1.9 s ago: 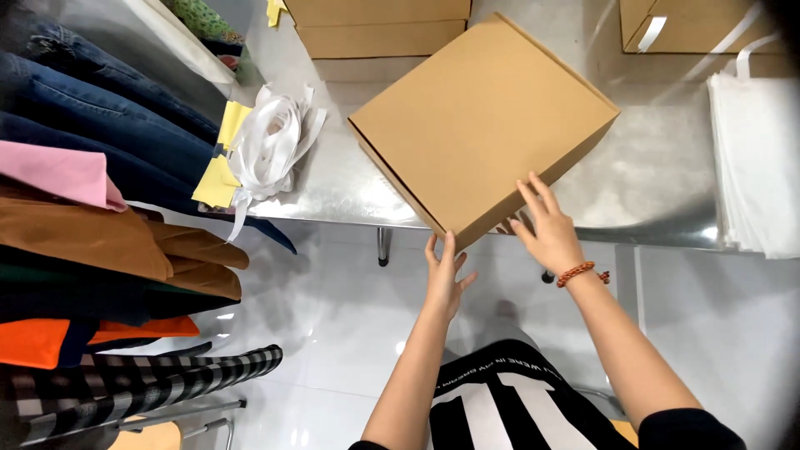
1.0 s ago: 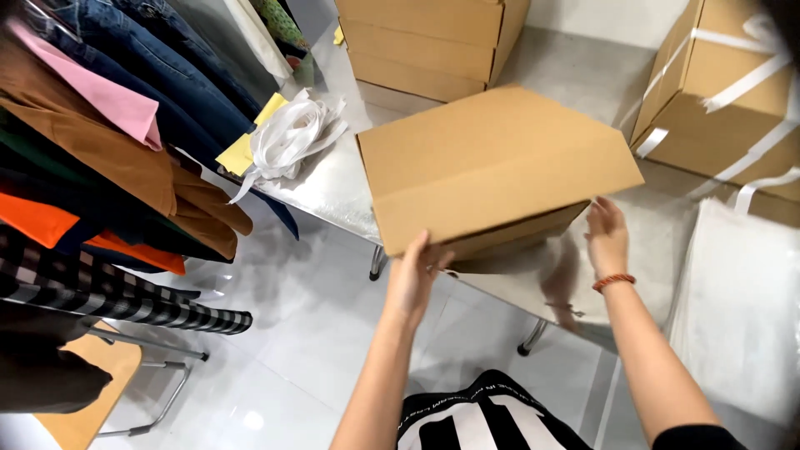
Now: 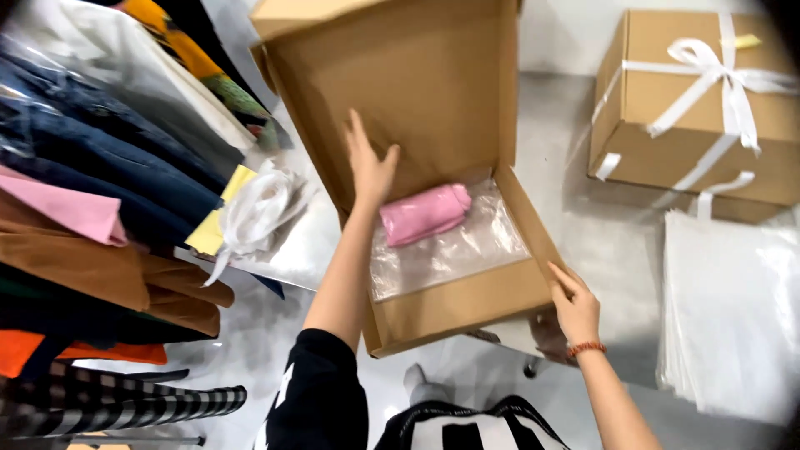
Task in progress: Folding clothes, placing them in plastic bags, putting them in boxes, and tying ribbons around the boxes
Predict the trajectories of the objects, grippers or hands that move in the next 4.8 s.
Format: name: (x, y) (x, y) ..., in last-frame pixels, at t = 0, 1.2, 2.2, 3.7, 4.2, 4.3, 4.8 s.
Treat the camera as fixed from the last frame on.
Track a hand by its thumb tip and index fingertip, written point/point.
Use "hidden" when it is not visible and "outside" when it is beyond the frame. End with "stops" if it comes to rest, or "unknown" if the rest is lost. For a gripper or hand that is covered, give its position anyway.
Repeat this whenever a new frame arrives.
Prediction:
brown cardboard box with hinged lid: (431, 200) (449, 220) stops
clear plastic zip bag: (448, 244) (431, 223) (413, 228) (468, 378) (461, 372) (460, 374) (451, 365)
pink top with lace collar: (425, 214) (419, 213) (421, 212) (434, 280) stops
left hand: (395, 146)/(349, 107) (376, 255)/(378, 219) (357, 227)/(352, 209) (398, 442)/outside (366, 435)/(344, 421) (401, 435)/(388, 422) outside/(575, 447)
right hand: (554, 284)/(549, 261) (509, 287)/(518, 242) (458, 235)/(441, 248) outside/(449, 444) (588, 441)/(567, 441) (584, 445)/outside (592, 439)/outside

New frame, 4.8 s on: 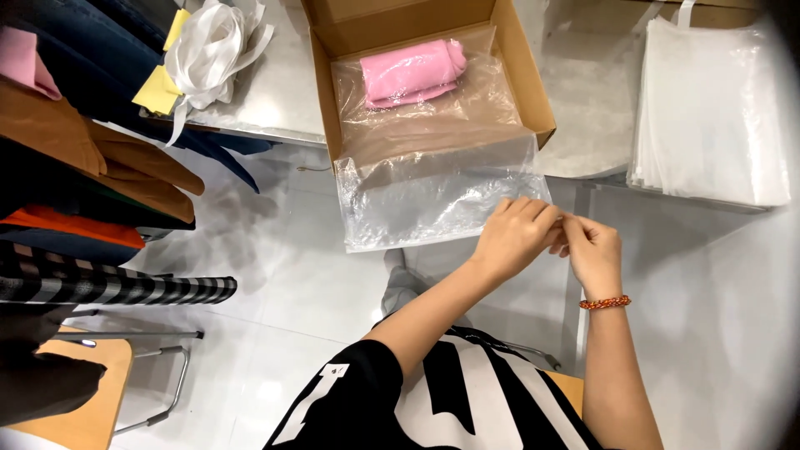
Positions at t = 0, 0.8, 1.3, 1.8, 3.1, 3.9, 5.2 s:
clear plastic zip bag: (435, 148) (434, 146) (436, 149) (457, 143) (464, 130) (474, 118) (468, 89)
pink top with lace collar: (412, 72) (412, 72) (412, 72) (412, 72) (412, 72) (412, 72) (424, 39)
left hand: (552, 226)/(550, 220) (527, 220)/(541, 217) (544, 213)/(540, 220) (400, 238)/(395, 237) (408, 188)/(428, 167) (412, 185)/(436, 104) (343, 14)/outside
right hand: (565, 217)/(550, 233) (551, 208)/(544, 228) (553, 214)/(555, 230) (611, 194)/(619, 205) (588, 164)/(587, 175) (432, 136)/(427, 117) (408, 19)/(438, 17)

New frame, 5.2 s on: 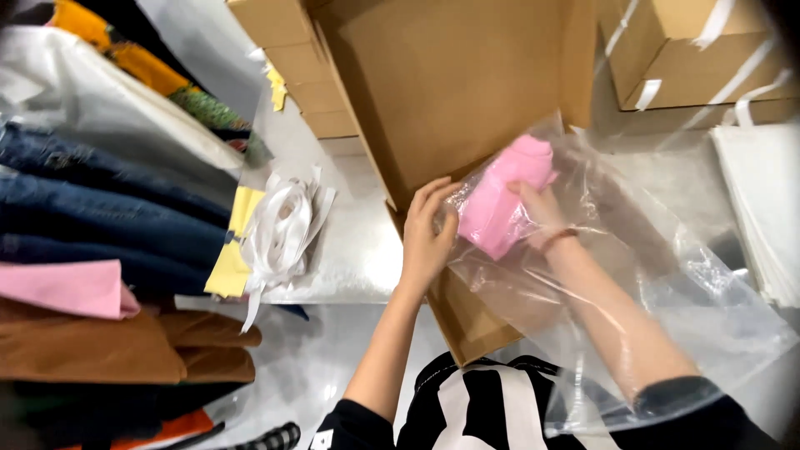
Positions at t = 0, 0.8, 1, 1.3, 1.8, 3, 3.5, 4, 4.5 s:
clear plastic zip bag: (600, 269) (673, 239) (630, 229) (592, 244) (603, 280) outside stops
pink top with lace collar: (506, 196) (589, 204) (577, 219) (589, 199) (554, 221) (684, 128) (491, 290) outside outside
left hand: (449, 213)/(461, 185) (489, 197)/(489, 201) (448, 191)/(451, 193) (388, 274)/(393, 281) (402, 329)/(401, 321) (336, 250)/(302, 249) (526, 323)/(463, 308) outside outside
right hand: (492, 185)/(513, 170) (598, 198)/(589, 176) (584, 206)/(572, 185) (591, 187)/(567, 156) (557, 210)/(526, 203) (696, 121)/(701, 109) (498, 253)/(481, 254) (367, 398)/(338, 372) outside

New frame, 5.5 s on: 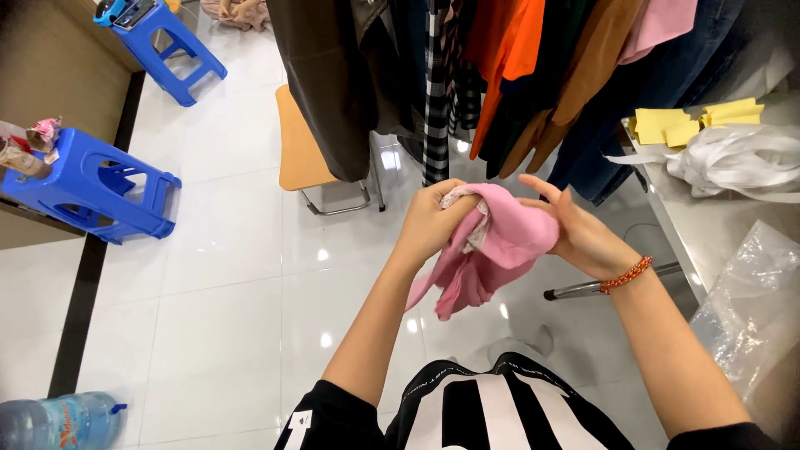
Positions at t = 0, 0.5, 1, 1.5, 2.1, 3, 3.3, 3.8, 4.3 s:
pink top with lace collar: (488, 244) (481, 230) (457, 245) (446, 258) (453, 239) (426, 208) (379, 110) (370, 48) (376, 45)
left hand: (479, 202)/(483, 199) (477, 191)/(475, 196) (426, 190)/(419, 186) (460, 242)/(451, 238) (457, 222)/(466, 217) (336, 112)/(347, 123) (349, 33)/(355, 38) outside outside
right hand: (563, 185)/(521, 180) (479, 252)/(511, 197) (504, 211)/(504, 194) (457, 226)/(452, 223) (464, 225)/(470, 213) (515, 128)/(517, 120) (418, 91)/(412, 78) outside outside

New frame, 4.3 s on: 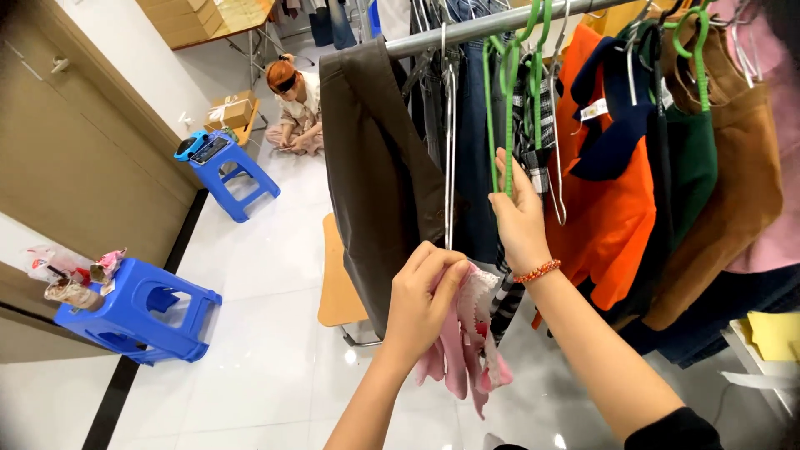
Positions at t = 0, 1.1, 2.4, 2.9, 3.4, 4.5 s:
pink top with lace collar: (465, 335) outside outside outside outside outside
green plastic hanger: (505, 106) (620, 416) (679, 419) (693, 433) (563, 415) (634, 405)
left hand: (464, 260)/(470, 267) outside outside outside outside outside
right hand: (495, 198)/(500, 146) outside outside outside outside outside

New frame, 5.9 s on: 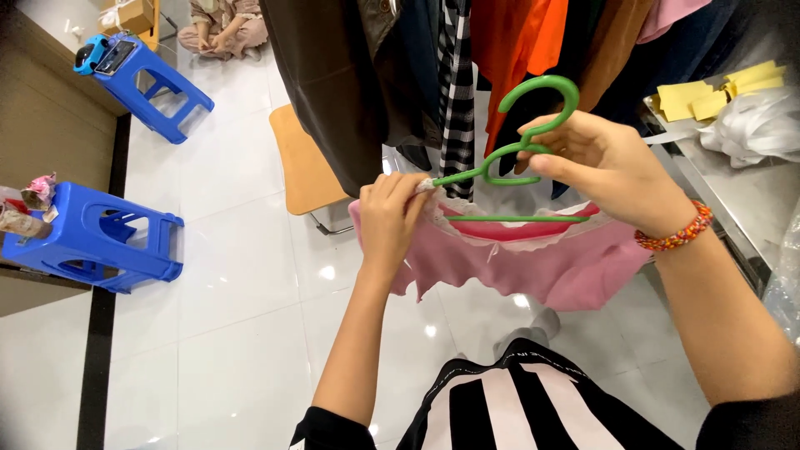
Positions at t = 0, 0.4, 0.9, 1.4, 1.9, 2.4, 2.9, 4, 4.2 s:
pink top with lace collar: (506, 256) (482, 245) (495, 245) (602, 279) (608, 167) outside outside (522, 81) (522, 81)
green plastic hanger: (512, 175) (472, 176) (482, 181) (563, 145) outside outside outside hidden hidden
left hand: (426, 187)/(428, 185) (395, 189)/(395, 187) (405, 186)/(404, 185) (489, 139)/(472, 151) (516, 109)/(519, 79) outside outside (744, 361)/(706, 334) (762, 366)/(736, 368)
right hand: (536, 164)/(522, 134) (607, 188)/(593, 190) (599, 212)/(586, 205) (706, 255)/(662, 226) (677, 137)/(658, 113) outside outside outside outside

